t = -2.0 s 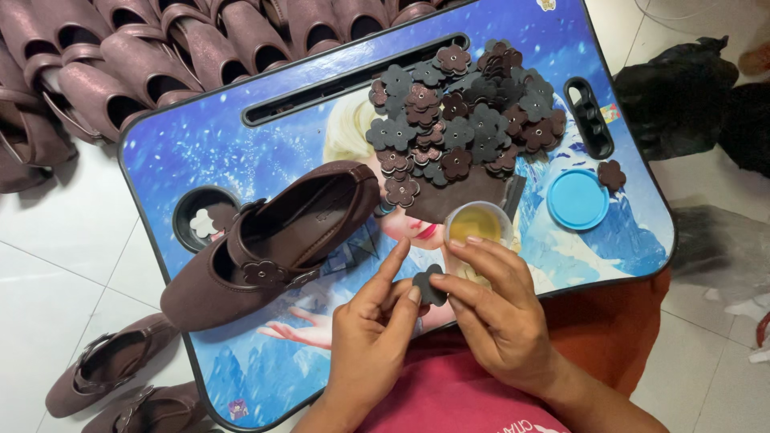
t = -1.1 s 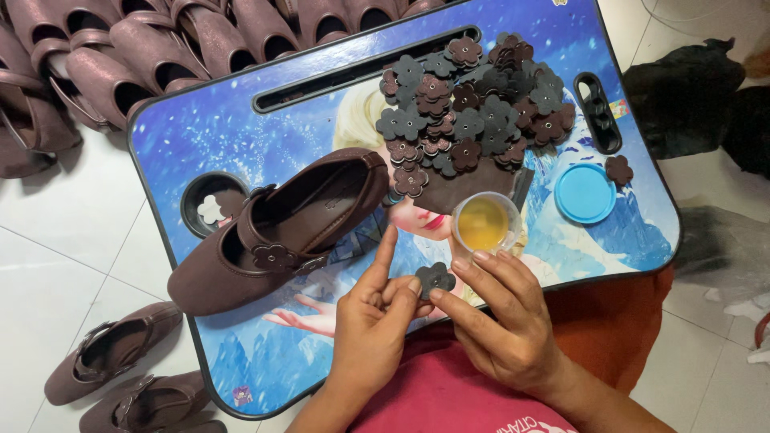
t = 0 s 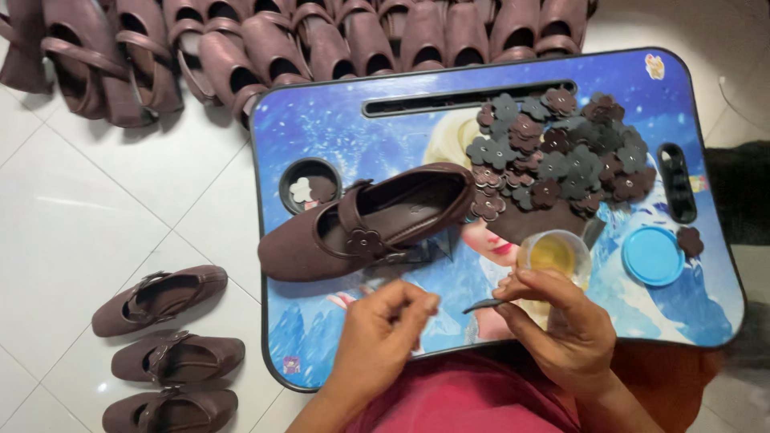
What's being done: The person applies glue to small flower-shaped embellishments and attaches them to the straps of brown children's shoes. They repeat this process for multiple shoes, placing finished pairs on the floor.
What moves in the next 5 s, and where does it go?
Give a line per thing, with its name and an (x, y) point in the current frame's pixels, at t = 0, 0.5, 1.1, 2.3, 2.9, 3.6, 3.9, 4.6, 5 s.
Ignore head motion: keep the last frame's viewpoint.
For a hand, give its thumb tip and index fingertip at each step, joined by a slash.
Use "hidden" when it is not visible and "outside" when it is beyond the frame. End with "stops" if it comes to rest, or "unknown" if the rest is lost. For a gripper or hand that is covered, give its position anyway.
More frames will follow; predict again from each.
brown strap shoe with flowers: (367, 224) (367, 225) (373, 270) (376, 267) (376, 265) (377, 256) (379, 255) (372, 231) (376, 229)
brown flower embellishment with grey back: (484, 306) (434, 285) (401, 302) (397, 291) (395, 288) (391, 270) (389, 271) (366, 245) (363, 247)
left hand: (428, 301)/(430, 301) (314, 198)/(305, 171) (355, 294)/(324, 235) (382, 306)/(333, 231) (384, 300)/(336, 228) (376, 271)/(351, 214) (382, 276)/(360, 220) (311, 248)/(291, 212) (333, 265)/(322, 237)
right hand: (502, 312)/(523, 272) (456, 286)/(458, 219) (409, 299)/(406, 226) (405, 305)/(411, 236) (407, 302)/(415, 234) (415, 297)/(433, 220) (419, 297)/(433, 231) (365, 255)/(407, 161) (360, 240)/(398, 145)

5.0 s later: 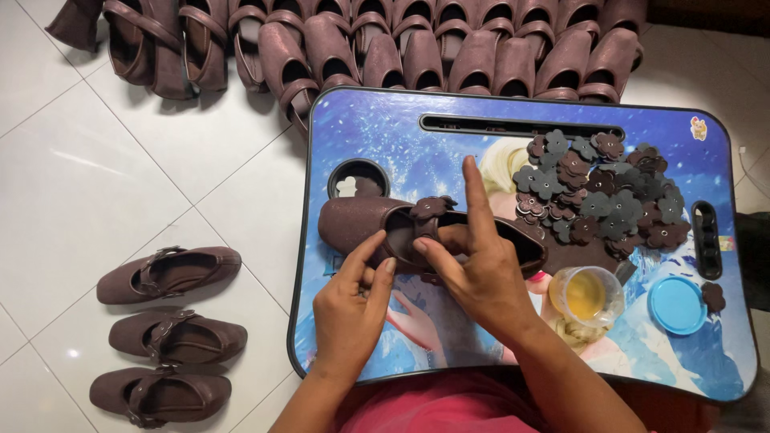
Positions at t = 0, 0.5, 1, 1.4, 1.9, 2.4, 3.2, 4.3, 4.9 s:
brown strap shoe with flowers: (430, 238) (428, 237) (429, 240) (375, 250) stops
brown flower embellishment with grey back: (422, 253) (419, 255) (424, 255) (356, 233) stops
brown strap shoe with flowers: (168, 275) (168, 275) (168, 275) (168, 275) (168, 275) (168, 275) (168, 275) (142, 207) (170, 225)
left hand: (390, 267)/(381, 237) (395, 253)/(387, 230) (396, 241)/(372, 195) (365, 184)/(353, 147) (352, 270)/(311, 225) (361, 285)/(285, 238) (216, 250)/(223, 253) (193, 200)/(183, 205) (268, 210)/(228, 192)
right hand: (426, 246)/(484, 162) (426, 233)/(400, 194) (496, 290)/(497, 226) (405, 415)/(400, 346) (433, 315)/(490, 244) (444, 319)/(496, 273) (444, 313)/(493, 268) (454, 299)/(508, 256) (448, 301)/(498, 250)

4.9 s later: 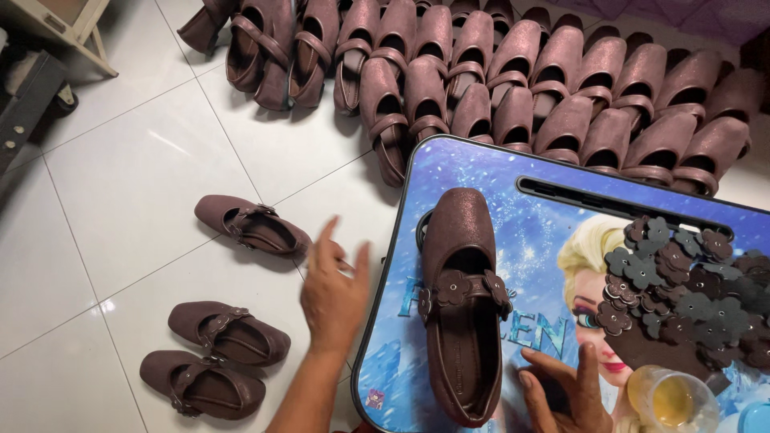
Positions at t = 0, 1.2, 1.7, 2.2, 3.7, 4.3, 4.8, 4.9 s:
brown strap shoe with flowers: (463, 306) (213, 267) (238, 276) stops
brown flower embellishment with grey back: (452, 286) (184, 265) (214, 271) (219, 263) hidden hidden hidden hidden
plain brown strap shoe: (385, 120) (385, 120) (385, 120) (385, 120) (320, 56) (523, 181) (518, 202) (518, 202)
brown strap shoe: (427, 102) (427, 102) (427, 102) (427, 102) (371, 79) (560, 256) (593, 273) (593, 273)
left hand: (368, 248)/(331, 221) (200, 288)/(198, 286) (231, 287)/(220, 291) (314, 237)/(286, 235) (373, 77)/(359, 76) (546, 240)/(546, 217) (725, 361)/(730, 347) (739, 373)/(744, 359)
right hand: (527, 377)/(600, 342) (535, 375)/(601, 340) (529, 374)/(591, 335) (521, 363)/(587, 328) (517, 370)/(567, 339) outside outside outside

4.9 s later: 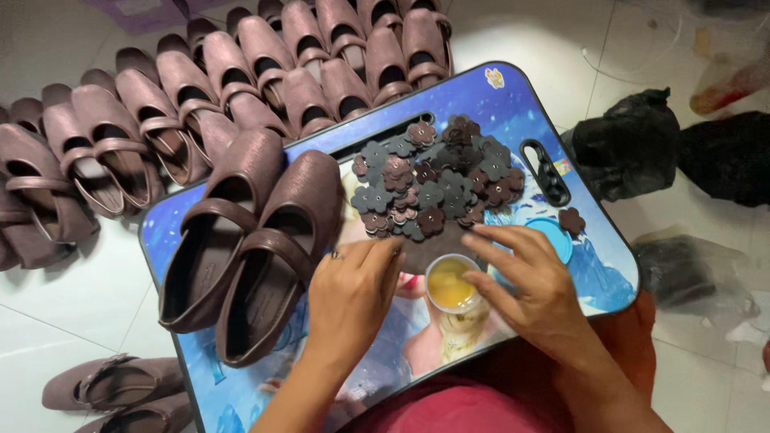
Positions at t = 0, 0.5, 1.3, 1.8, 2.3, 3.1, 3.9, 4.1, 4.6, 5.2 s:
brown strap shoe: (278, 255) (278, 255) (278, 255) (278, 255) (278, 255) (278, 255) (269, 258) (274, 275) (279, 335) (263, 335)
brown flower embellishment with grey back: hidden hidden (408, 295) (433, 317) (433, 320) (425, 316) (418, 310) (389, 331) (292, 383) (268, 368)
left hand: (401, 259)/(397, 246) (420, 227)/(410, 217) (393, 295)/(387, 269) (417, 330)/(411, 287) (413, 329)/(407, 280) (404, 321)/(401, 278) (311, 291)/(276, 282) (295, 311)/(275, 302) (273, 396)/(261, 365) (263, 375)/(263, 366)
right hand: (471, 280)/(473, 235) (435, 327)/(448, 279) (469, 376)/(469, 342) (454, 324)/(440, 310) (457, 325)/(441, 310) (457, 333)/(438, 318) (438, 315)/(452, 258) (412, 330)/(416, 267) (313, 375)/(304, 313) (294, 359)/(292, 299)

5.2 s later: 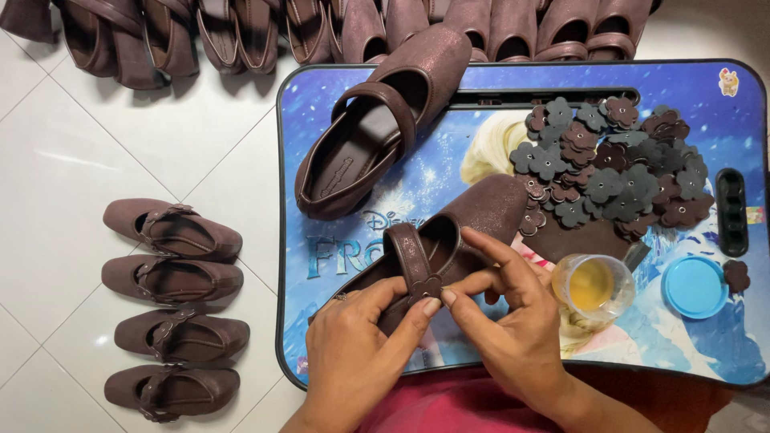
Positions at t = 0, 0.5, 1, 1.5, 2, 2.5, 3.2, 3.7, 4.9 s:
brown strap shoe: (428, 259) (431, 254) (429, 254) (435, 261) (441, 260) (439, 259) (446, 271) (480, 294) (420, 272)
brown flower embellishment with grey back: (426, 296) (429, 293) (423, 287) (438, 300) (440, 302) (443, 301) (461, 315) hidden hidden
left hand: (434, 303)/(420, 291) (431, 291)/(417, 302) (422, 291)/(411, 280) (439, 308)/(428, 291) (441, 301)/(428, 305) (448, 309)/(430, 306) (451, 323)/(437, 312) (471, 310)/(481, 283) (442, 316)/(428, 286)
right hand: (451, 297)/(468, 234) (449, 296)/(467, 234) (500, 310)/(542, 236) (477, 329)/(530, 285) (460, 315)/(509, 270) (461, 311)/(516, 270) (669, 381)/(763, 347) (652, 345)/(760, 329) (605, 314)/(649, 283)

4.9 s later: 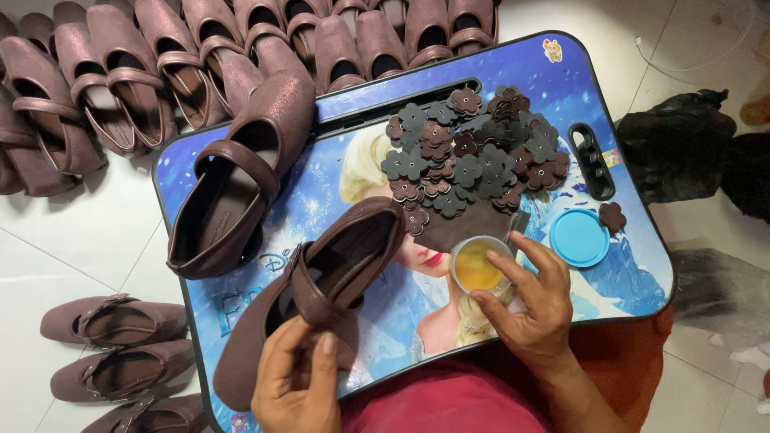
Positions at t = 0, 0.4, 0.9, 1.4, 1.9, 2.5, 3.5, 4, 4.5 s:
brown strap shoe: (313, 301) (317, 284) stops
brown flower embellishment with grey back: (415, 220) (415, 220) (417, 219) (411, 211) (408, 216) (451, 298) (433, 303) (431, 307) (434, 309)
left hand: (326, 339)/(307, 314) (360, 333)/(290, 307) (435, 254)/(431, 223) (427, 235)/(415, 208) (411, 243)/(414, 220) (428, 295)/(437, 299) (406, 295)/(416, 300) (410, 299)/(418, 298) (413, 304)/(406, 273)
right hand: (472, 292)/(495, 254) (453, 300)/(476, 259) (457, 302)/(481, 259) (468, 316)/(499, 288) (528, 353)/(513, 317) (473, 308)/(459, 291) (491, 303)/(482, 275) (470, 299)/(483, 285) (472, 370)/(497, 341)

